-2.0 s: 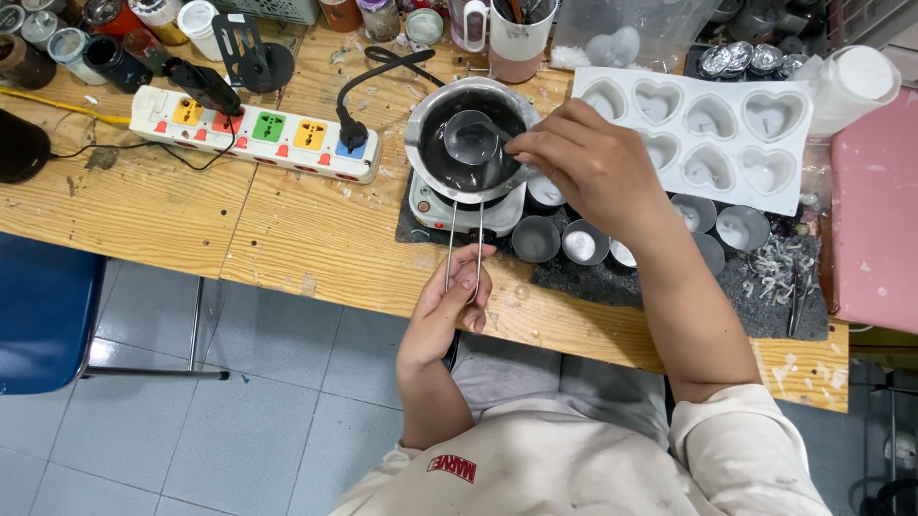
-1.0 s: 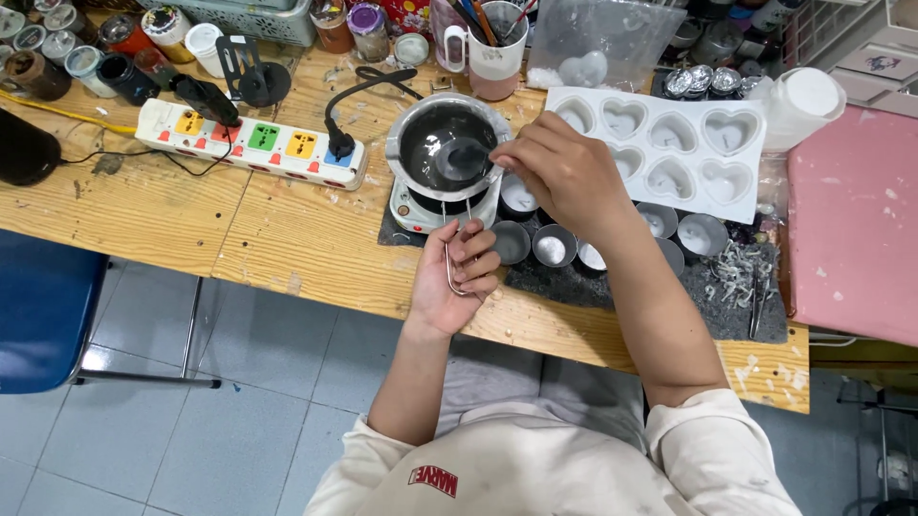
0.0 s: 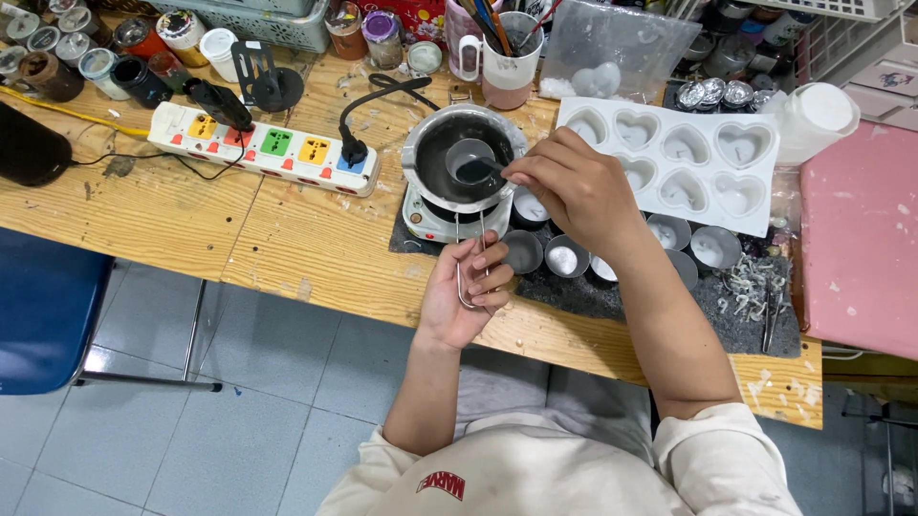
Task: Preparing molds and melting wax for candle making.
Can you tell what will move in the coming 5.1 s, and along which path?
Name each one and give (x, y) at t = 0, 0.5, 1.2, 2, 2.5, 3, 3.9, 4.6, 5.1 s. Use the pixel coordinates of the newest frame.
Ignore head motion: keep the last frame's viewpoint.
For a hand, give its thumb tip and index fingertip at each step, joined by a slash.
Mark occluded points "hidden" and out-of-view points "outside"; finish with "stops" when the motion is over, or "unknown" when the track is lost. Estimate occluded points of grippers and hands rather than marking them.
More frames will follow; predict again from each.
long metal spoon: (496, 171) (495, 154) (518, 141) (522, 152) (506, 150) (491, 167) (520, 143) (504, 154) (515, 159)
right hand: (511, 179)/(511, 168) (505, 170)/(508, 164) (555, 122)/(543, 132) (549, 126)/(537, 141) (534, 136)/(526, 144) (496, 178)/(500, 173) (559, 114)/(545, 129) (513, 161)/(517, 158) (549, 136)/(539, 147)

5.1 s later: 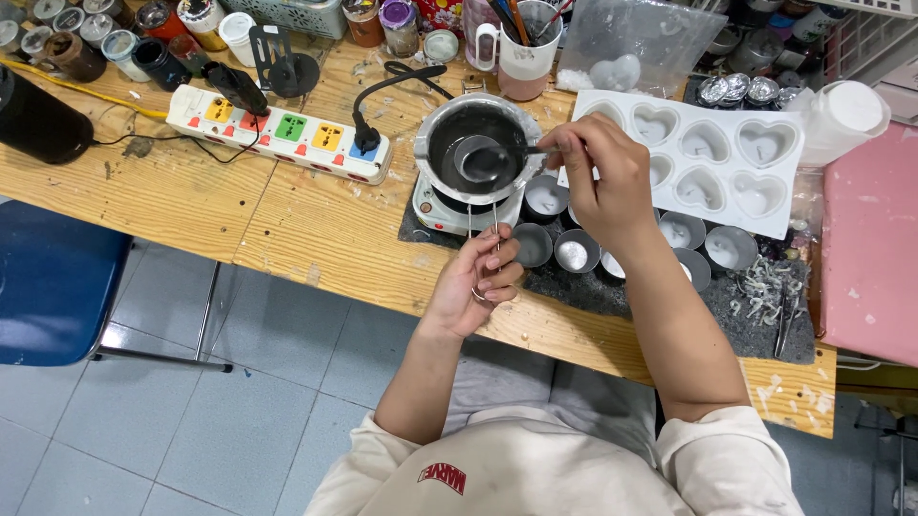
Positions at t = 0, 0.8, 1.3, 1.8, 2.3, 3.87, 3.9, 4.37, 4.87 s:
steel melting pot with wire handle: (479, 148) (477, 156) (479, 166) stops
long metal spoon: (528, 152) (533, 160) (533, 161) (536, 134) (525, 180) (533, 161) (533, 162) (527, 163) (546, 133)
small metal candle cup: (479, 159) (469, 153) (474, 165) (475, 169) (475, 165) (476, 190) stops
left hand: (491, 236)/(500, 239) (492, 248)/(503, 262) (486, 258)/(499, 263) (490, 259)/(504, 263) (492, 268)/(500, 270) stops
right hand: (564, 129)/(553, 140) (565, 120)/(553, 141) (591, 103)/(569, 131) (578, 122)/(567, 137) (544, 166)/(541, 170) (557, 132)/(548, 149) (559, 130)/(549, 149) (579, 116)/(559, 137) (600, 110)/(583, 122)

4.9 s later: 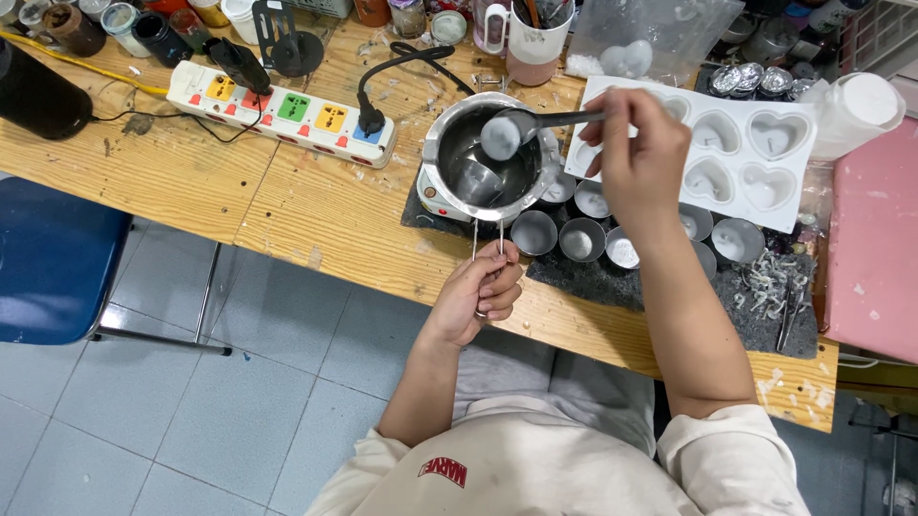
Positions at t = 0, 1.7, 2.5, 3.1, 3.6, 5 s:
long metal spoon: (556, 119) (539, 134) (572, 171) (757, 211) (679, 239) (687, 264)
small metal candle cup: (478, 182) (474, 174) (490, 171) (504, 171) (507, 173) (511, 183)
metal tweezers: (786, 321) (786, 321) (786, 321) (786, 321) (786, 321) (749, 223)
right hand: (614, 95)/(595, 107) (609, 92)/(585, 113) (590, 220)/(591, 199) (786, 264)/(773, 252) (659, 303)/(675, 272) (794, 226)/(787, 224)

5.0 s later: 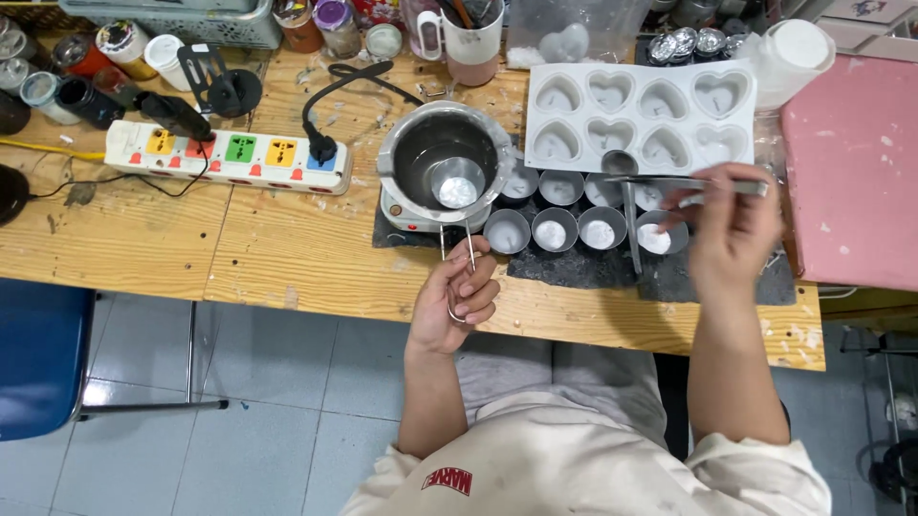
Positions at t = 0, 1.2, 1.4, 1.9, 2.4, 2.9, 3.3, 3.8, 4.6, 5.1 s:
small metal candle cup: (455, 183) (444, 151) (446, 125) (441, 123) (446, 112) (463, 138) (517, 149) (705, 192) (715, 239) (711, 238)
metal tweezers: (686, 182) (472, 147) (488, 157) (483, 158) (492, 155) (504, 165) (603, 139) (810, 197) (804, 221) (780, 200)
right hand: (725, 177)/(720, 177) (495, 157)/(478, 143) (509, 176)/(486, 185) (508, 201)/(492, 201) (519, 198)/(498, 203) (530, 204)/(511, 210) (600, 139)/(597, 129) (809, 185)/(816, 177) (800, 209)/(802, 214) (784, 192)/(798, 186)

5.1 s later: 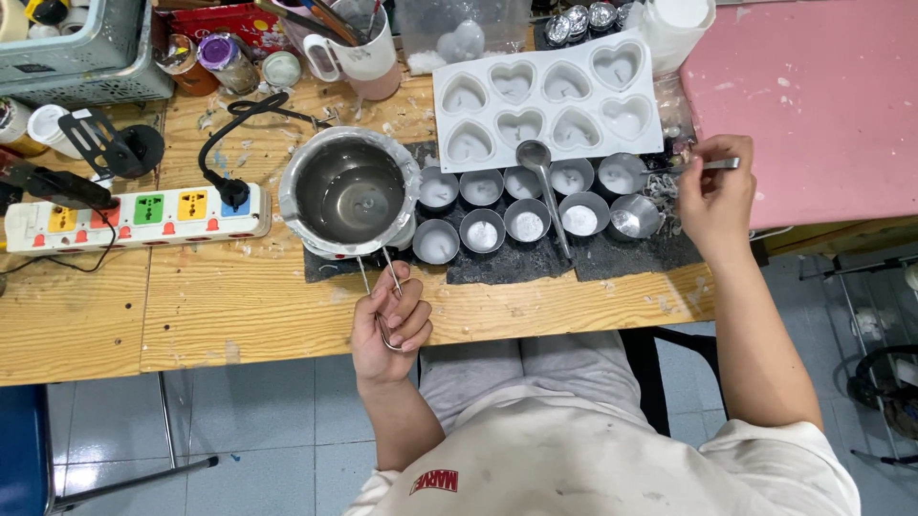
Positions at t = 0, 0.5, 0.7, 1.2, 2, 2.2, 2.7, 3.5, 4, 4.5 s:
steel melting pot with wire handle: (350, 191) (351, 190) (349, 190) (344, 189) (348, 186) (347, 187) (345, 174) (336, 169) stops
metal tweezers: (691, 168) (712, 155) (709, 154) (575, 237) (496, 221) (495, 235) (562, 237) (704, 218) (692, 196) hidden
left hand: (379, 286)/(400, 277) (380, 287)/(403, 277) (377, 287)/(400, 277) (372, 283)/(396, 268) (373, 284)/(395, 274) (372, 283)/(394, 273) (352, 263)/(383, 249) (370, 311)/(401, 249) (568, 292)/(571, 249) (586, 169)/(591, 150)
right hand: (694, 158)/(705, 151) (723, 141)/(737, 134) (717, 141)/(734, 133) (561, 239)/(563, 226) (487, 219)/(495, 209) (479, 236)/(486, 223) (560, 245)/(566, 231) (691, 197)/(699, 198) (675, 182)/(677, 179) (623, 159)/(631, 154)

